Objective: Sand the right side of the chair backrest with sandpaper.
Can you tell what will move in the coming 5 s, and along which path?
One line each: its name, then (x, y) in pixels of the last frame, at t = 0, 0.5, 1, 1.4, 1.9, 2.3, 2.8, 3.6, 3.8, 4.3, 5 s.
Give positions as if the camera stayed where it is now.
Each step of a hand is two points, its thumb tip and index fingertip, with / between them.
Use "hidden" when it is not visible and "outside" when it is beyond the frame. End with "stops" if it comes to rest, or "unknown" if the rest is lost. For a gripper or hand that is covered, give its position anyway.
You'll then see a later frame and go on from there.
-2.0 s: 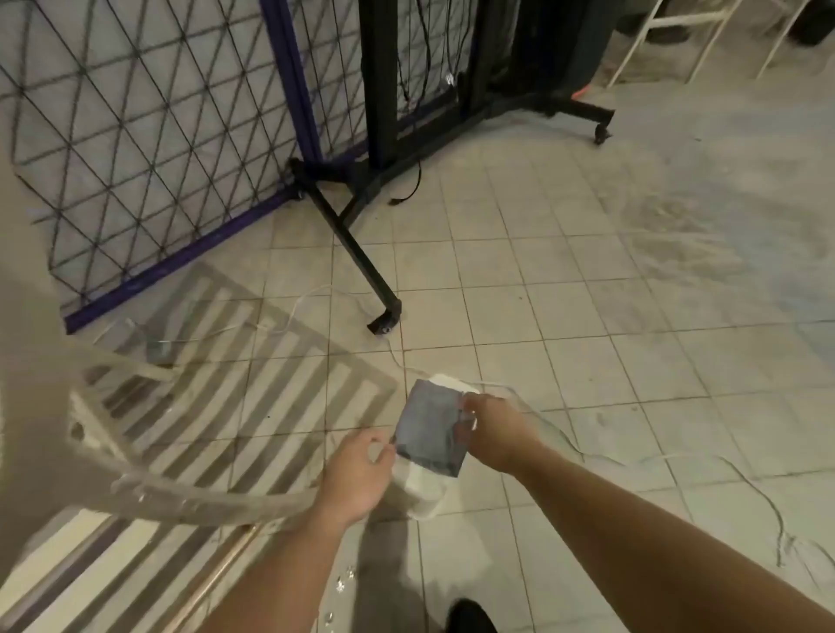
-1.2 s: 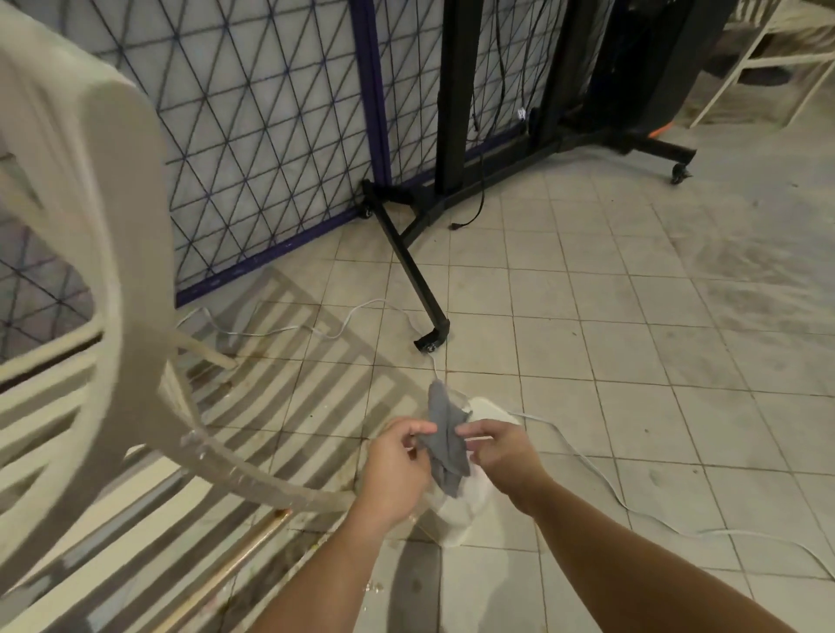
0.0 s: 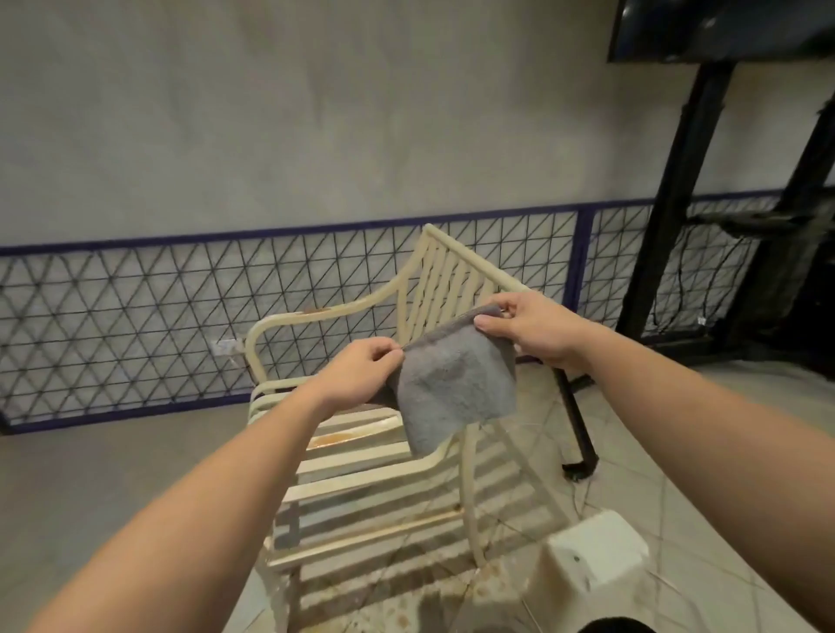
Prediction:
grey sanding cloth: (453, 380) (443, 393) (431, 394) (456, 399) (502, 392) (556, 296) (565, 307) (531, 296) (530, 299) (540, 294) (541, 282)
left hand: (402, 351)/(404, 372) (389, 354)/(389, 377) (413, 360)/(430, 365) (428, 383)/(434, 369) (487, 365)/(482, 353) (472, 384)/(459, 354) (458, 405)/(451, 373) (446, 402)/(446, 397) (447, 401)/(443, 399) stops
right hand: (474, 319)/(468, 324) (475, 330)/(481, 345) (414, 389)/(424, 363) (455, 368)/(450, 354) (516, 360)/(513, 360) (566, 280)/(548, 254) (574, 304)/(566, 252) (541, 307)/(514, 273) (522, 330)/(506, 327) (550, 309)/(534, 272) (550, 295)/(541, 272)

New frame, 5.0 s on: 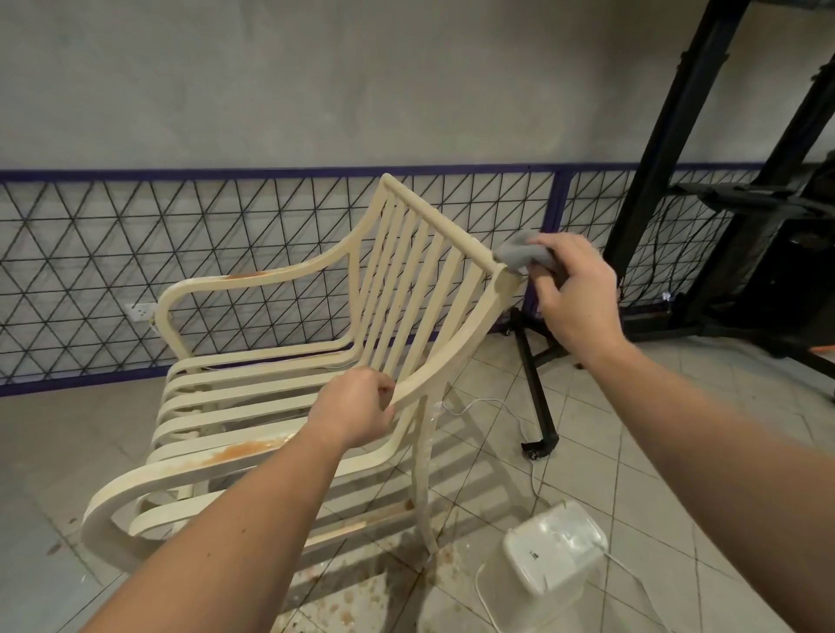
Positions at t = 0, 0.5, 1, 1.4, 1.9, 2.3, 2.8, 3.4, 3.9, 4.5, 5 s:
grey sanding cloth: (524, 256) (471, 303) (463, 321) (448, 319) (427, 360) (421, 364) (420, 365) (495, 283) (403, 382) (394, 384) (382, 387)
left hand: (397, 399)/(388, 402) (392, 402)/(380, 408) (394, 401)/(380, 406) (395, 403)/(390, 402) (374, 415)/(368, 417) (376, 416)/(363, 420) (380, 415)/(362, 419) (378, 416)/(360, 424) (355, 438)/(354, 391) (297, 447)/(290, 445) (294, 456)/(301, 421)
right hand: (535, 273)/(525, 242) (484, 308)/(460, 300) (457, 346)/(452, 333) (452, 319)/(439, 310) (424, 390)/(410, 386) (410, 392)/(410, 387) (424, 400)/(405, 381) (514, 301)/(487, 288) (412, 389)/(388, 374) (395, 385)/(389, 382) (397, 389)/(385, 389)

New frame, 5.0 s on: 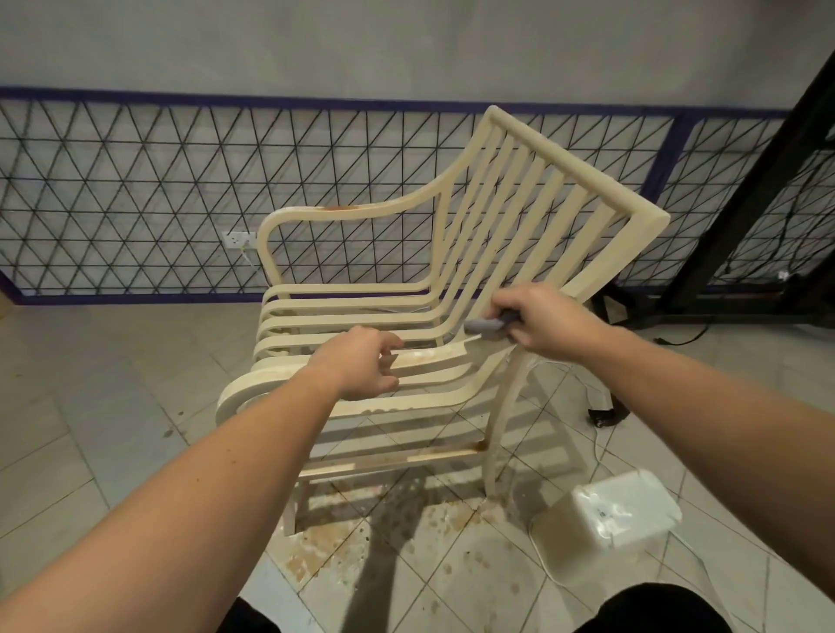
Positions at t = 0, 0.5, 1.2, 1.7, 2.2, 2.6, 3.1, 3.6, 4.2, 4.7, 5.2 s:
grey sanding cloth: (491, 324) (471, 348) (460, 343) (498, 376) (409, 414) (441, 320) (434, 363) (428, 355) (453, 393) (316, 426) (442, 340)
left hand: (397, 378)/(402, 348) (389, 376)/(394, 351) (393, 373)/(377, 370) (395, 372)/(383, 371) (399, 372)/(396, 361) (366, 381)/(366, 349) (349, 374)/(351, 367) (348, 373)/(350, 366) (316, 383)/(325, 344) (276, 392)/(306, 357) (318, 383)/(324, 361)
right hand: (506, 328)/(494, 326) (482, 346)/(454, 343) (458, 368)/(428, 368) (523, 353)/(532, 345) (417, 388)/(414, 381) (448, 326)/(445, 310) (454, 364)/(428, 357) (452, 359)/(415, 347) (474, 366)/(481, 362) (323, 400)/(312, 391) (439, 339)/(431, 320)

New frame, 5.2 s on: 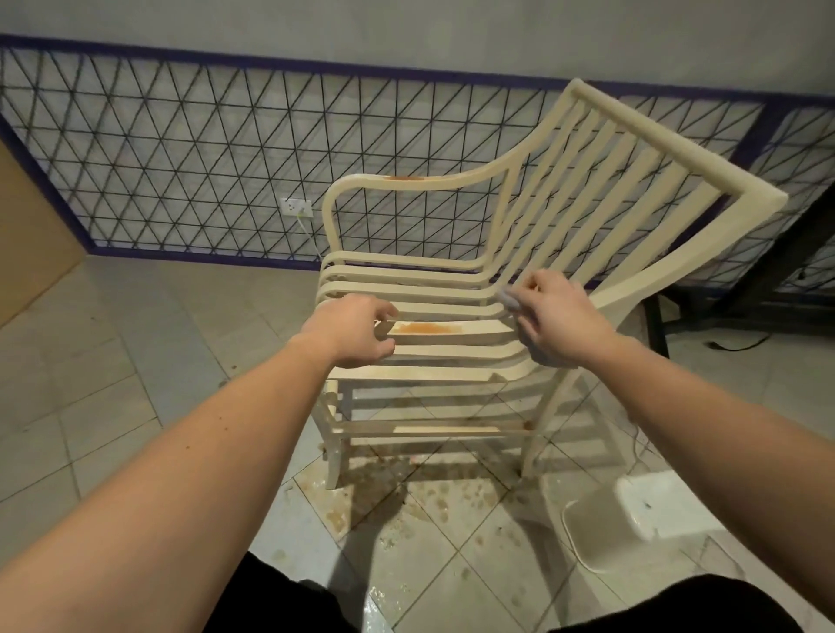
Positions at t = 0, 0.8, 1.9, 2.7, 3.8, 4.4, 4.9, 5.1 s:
grey sanding cloth: (517, 311) (465, 335) (447, 335) (496, 333) (374, 382) (448, 329) (422, 328) (431, 331)
left hand: (394, 340)/(398, 320) (391, 333)/(396, 330) (393, 330)/(399, 320) (350, 353)/(355, 317) (332, 362)/(349, 315) (358, 336)/(363, 324) stops
right hand: (515, 309)/(506, 291) (474, 349)/(445, 334) (459, 353)/(436, 322) (514, 349)/(499, 320) (383, 386)/(365, 360) (444, 334)/(423, 322) (431, 342)/(397, 324) (456, 335)/(415, 320)

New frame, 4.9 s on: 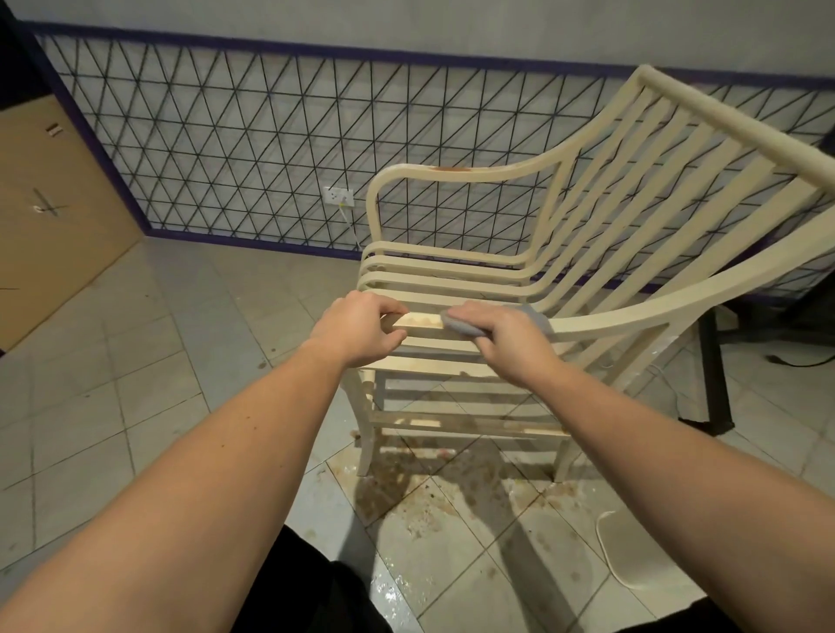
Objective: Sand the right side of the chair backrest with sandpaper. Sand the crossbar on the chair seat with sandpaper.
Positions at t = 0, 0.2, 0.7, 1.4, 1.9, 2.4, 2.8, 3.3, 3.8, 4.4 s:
grey sanding cloth: (470, 324) (480, 327) (468, 331) (582, 324) (451, 324) (432, 331) (403, 325) (389, 328) (442, 292) (371, 256)
left hand: (404, 327)/(408, 313) (404, 327)/(409, 311) (405, 328)/(409, 313) (404, 329)/(407, 313) (402, 337)/(406, 312) (371, 344)/(376, 319) (370, 348)/(376, 319) (358, 351)/(373, 320) (418, 274)/(415, 277) (372, 269)/(368, 238)
right hand: (478, 338)/(445, 318) (505, 332)/(464, 315) (467, 342)/(449, 314) (583, 326)/(581, 313) (440, 336)/(431, 310) (436, 334)/(424, 327) (409, 341)/(393, 324) (396, 348)/(389, 318) (447, 266)/(437, 292) (372, 239)/(367, 245)

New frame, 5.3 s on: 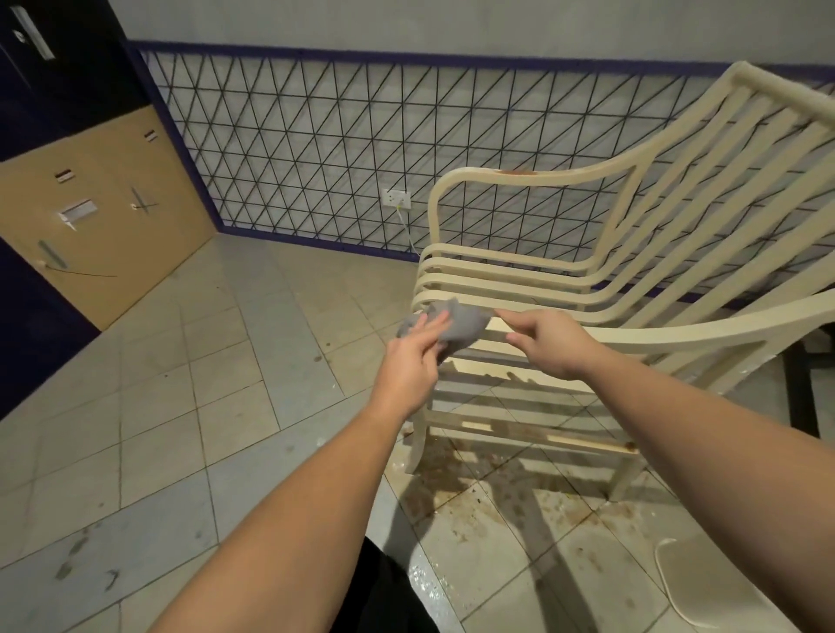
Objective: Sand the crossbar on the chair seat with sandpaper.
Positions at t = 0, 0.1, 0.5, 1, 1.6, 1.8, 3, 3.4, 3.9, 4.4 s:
grey sanding cloth: (447, 325) (429, 336) (497, 320) (442, 333) (358, 356) (389, 328) (421, 378) (382, 360) (423, 315) (460, 312)
left hand: (437, 346)/(450, 318) (408, 357)/(424, 337) (471, 334)/(489, 313) (432, 339)/(436, 321) (346, 356)/(351, 373) (382, 332)/(395, 331) (404, 364)/(411, 382) (374, 365)/(387, 371) (406, 325)/(424, 321) (438, 324)/(452, 303)
right hand: (507, 334)/(495, 309) (507, 333)/(496, 309) (511, 335)/(501, 322) (508, 333)/(501, 314) (505, 335)/(506, 318) (474, 331)/(481, 321) (474, 327)/(462, 308) (472, 326)/(461, 306) (476, 332)/(473, 306) (491, 336)/(486, 288)

